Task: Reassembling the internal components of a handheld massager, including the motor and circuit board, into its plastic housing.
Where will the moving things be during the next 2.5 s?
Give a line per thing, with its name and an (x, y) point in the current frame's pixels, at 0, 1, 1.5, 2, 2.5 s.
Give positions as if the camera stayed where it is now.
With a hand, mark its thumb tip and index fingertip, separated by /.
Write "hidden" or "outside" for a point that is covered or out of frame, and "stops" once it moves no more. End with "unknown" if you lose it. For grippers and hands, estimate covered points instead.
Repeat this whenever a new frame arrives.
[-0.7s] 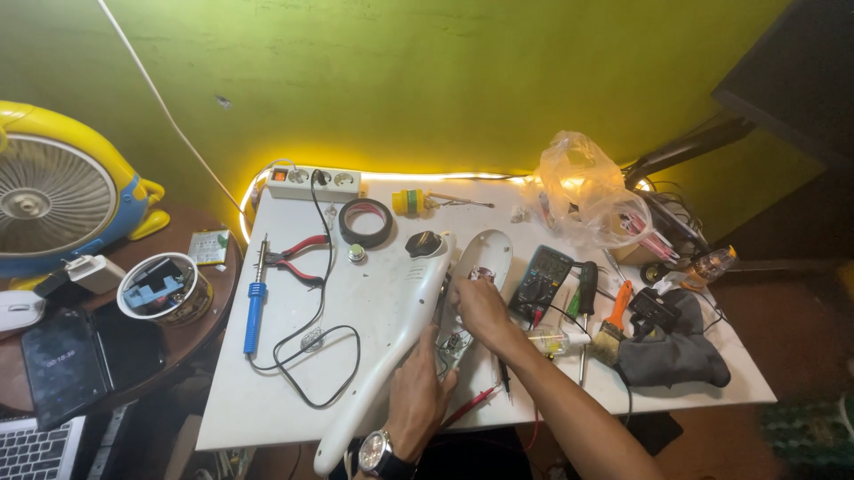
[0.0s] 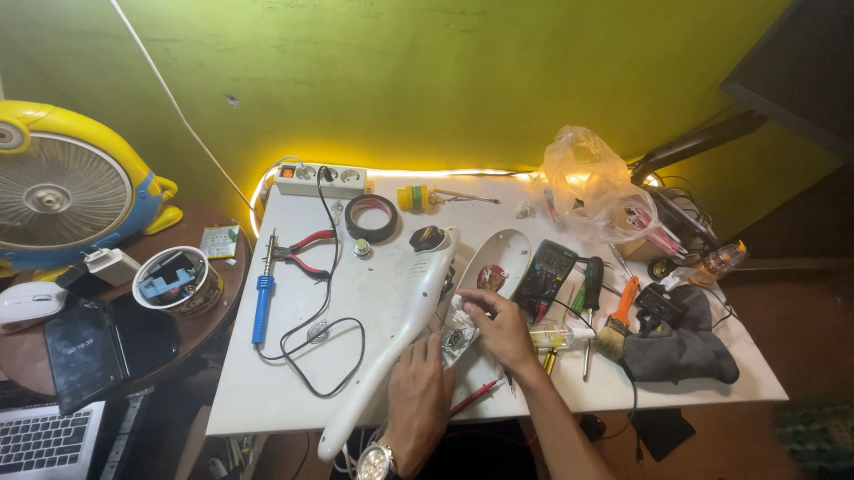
white massager housing half with motor: (402, 336) (415, 321) (409, 320) (395, 325) (383, 323)
white massager housing half with red circuit board: (459, 339) (455, 336) (455, 336) (455, 336) (429, 324)
crumpled white tissue: (460, 312) (542, 322) (514, 313) (497, 314) (483, 315)
left hand: (448, 370)/(441, 337) (419, 338)/(403, 313) (410, 327)/(398, 309) (392, 311)/(398, 318) (369, 310)/(374, 334)
right hand: (468, 304)/(458, 291) (559, 308)/(538, 301) (520, 304)/(516, 291) (497, 305)/(494, 294) (487, 307)/(480, 300)

